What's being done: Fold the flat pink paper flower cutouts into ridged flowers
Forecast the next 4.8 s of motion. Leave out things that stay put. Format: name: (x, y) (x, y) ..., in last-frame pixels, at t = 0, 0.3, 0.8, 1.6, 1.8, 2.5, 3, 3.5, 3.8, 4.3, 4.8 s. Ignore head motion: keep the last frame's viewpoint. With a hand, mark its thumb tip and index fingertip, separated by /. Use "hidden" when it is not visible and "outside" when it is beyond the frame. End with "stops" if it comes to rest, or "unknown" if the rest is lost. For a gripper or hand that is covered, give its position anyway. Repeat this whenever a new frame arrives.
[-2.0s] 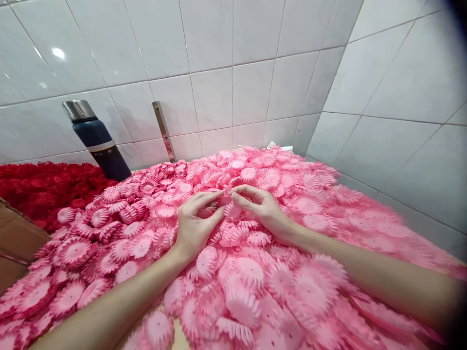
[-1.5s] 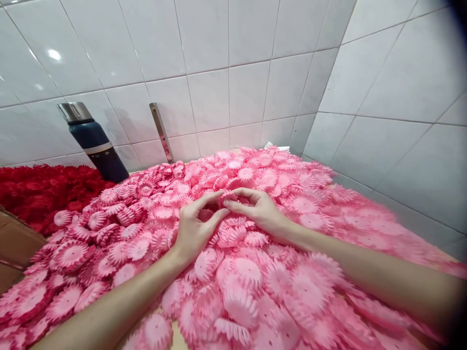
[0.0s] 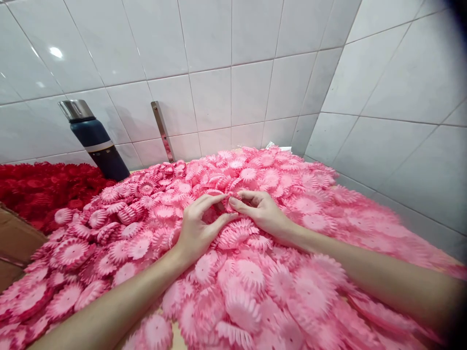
pink paper flower cutout stack: (228, 202) (228, 202) (230, 201) (228, 202) (238, 195) (232, 201) (224, 205) (227, 202) (229, 202) (230, 201) (238, 195)
left hand: (235, 215)/(232, 199) (237, 217)/(234, 198) (236, 217)/(232, 199) (233, 216)/(230, 198) (233, 219)/(233, 206) (236, 219)/(232, 196) (235, 216)/(227, 207) (231, 216)/(231, 198) (237, 221)/(233, 199) (237, 217)/(233, 197) (232, 214)/(229, 203)
right hand: (229, 200)/(231, 211) (229, 198)/(235, 213) (227, 203)/(234, 217) (230, 194)/(236, 203) (239, 184)/(240, 194) (229, 202)/(237, 218) (226, 208)/(231, 201) (229, 205)/(227, 202) (228, 210)/(228, 211) (230, 199)/(235, 211) (239, 186)/(244, 194)

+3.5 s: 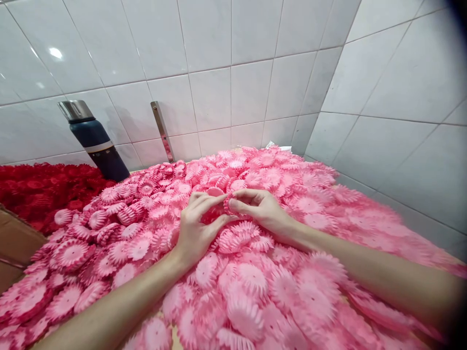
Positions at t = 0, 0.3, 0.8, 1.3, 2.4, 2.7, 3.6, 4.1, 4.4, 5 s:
pink paper flower cutout stack: (228, 202) (230, 202) (230, 201) (238, 195) (236, 196) (239, 200) (239, 196) (238, 195) (231, 200) (231, 199)
left hand: (232, 216)/(232, 198) (238, 221)/(233, 199) (237, 217)/(234, 197) (232, 214)/(229, 203) (233, 215)/(226, 192) (238, 221)/(232, 201) (232, 213)/(233, 202) (229, 211)/(223, 191) (234, 216)/(230, 196) (227, 206)/(230, 197)
right hand: (230, 205)/(228, 202) (229, 210)/(228, 211) (231, 199)/(235, 211) (239, 187)/(245, 194) (235, 195)/(231, 194) (230, 209)/(229, 206) (238, 188)/(239, 198) (238, 189)/(237, 192) (228, 209)/(227, 200) (232, 196)/(246, 213)

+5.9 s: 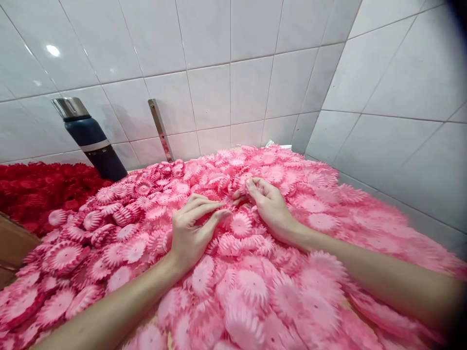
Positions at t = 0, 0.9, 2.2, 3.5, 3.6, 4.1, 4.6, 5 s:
pink paper flower cutout stack: (244, 194) (228, 204) (228, 203) (229, 200) (229, 201) (226, 203) (224, 202) (234, 195)
left hand: (227, 213)/(229, 207) (230, 215)/(232, 202) (234, 216)/(231, 197) (232, 218)/(229, 195) (229, 216)/(229, 197) (232, 217)/(227, 196) (228, 215)/(226, 195) (224, 211)/(226, 192)
right hand: (244, 182)/(242, 190) (226, 208)/(226, 214) (228, 202)/(226, 204) (228, 205)/(224, 208) (226, 206)/(224, 210) (229, 204)/(229, 203) (228, 204)/(225, 205) (242, 184)/(242, 192)

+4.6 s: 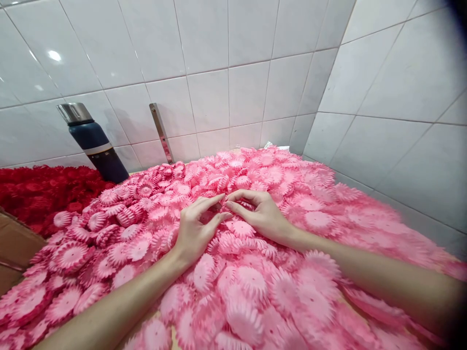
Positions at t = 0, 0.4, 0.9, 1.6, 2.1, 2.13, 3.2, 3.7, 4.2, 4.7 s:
pink paper flower cutout stack: (225, 202) (234, 196) (227, 200) (226, 203) (227, 201) (227, 201) (235, 192) (230, 201) stops
left hand: (229, 214)/(227, 195) (225, 210)/(226, 193) (228, 213)/(228, 192) (229, 213)/(231, 200) (230, 212)/(229, 197) (230, 212)/(228, 197) (224, 208)/(223, 189) (231, 216)/(231, 194) (226, 207)/(226, 194) (224, 206)/(229, 199)
right hand: (228, 204)/(226, 205) (241, 185)/(242, 192) (227, 208)/(226, 197) (228, 204)/(228, 198) (230, 201)/(231, 195) (230, 201)/(232, 196) (239, 188)/(239, 191) (229, 206)/(237, 195) (230, 202)/(228, 198) (228, 210)/(226, 201)

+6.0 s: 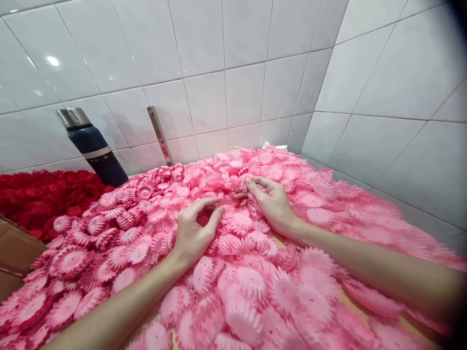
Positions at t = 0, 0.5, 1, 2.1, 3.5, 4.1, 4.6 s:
pink paper flower cutout stack: (243, 192) (225, 203) (220, 208) (228, 194) (222, 203) stops
left hand: (222, 210)/(222, 201) (225, 209)/(224, 212) (219, 205)/(214, 223) (211, 201)/(214, 208) (219, 205)/(218, 214) (220, 207)/(221, 213) (218, 204)/(225, 211)
right hand: (244, 180)/(241, 187) (229, 201)/(223, 205) (224, 215)/(222, 211) (236, 189)/(236, 196) (229, 209)/(222, 206) (223, 216)/(222, 210) (223, 213)/(221, 212)

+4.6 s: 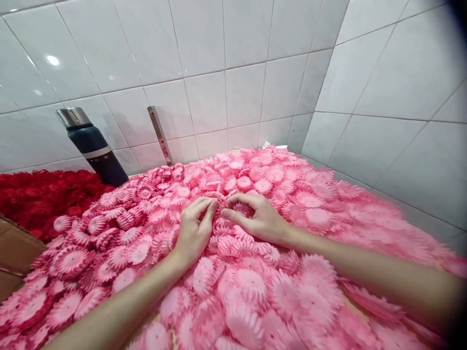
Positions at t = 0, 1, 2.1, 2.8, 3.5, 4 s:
left hand: (219, 204)/(225, 211) (222, 206)/(222, 211) (223, 207)/(223, 211) (223, 209)/(225, 216) (221, 204)/(216, 203) (220, 206)/(223, 211)
right hand: (224, 212)/(222, 212) (233, 197)/(230, 203) (230, 210)/(224, 211) (230, 217)/(223, 213) (231, 209)/(227, 210) (233, 201)/(232, 204)

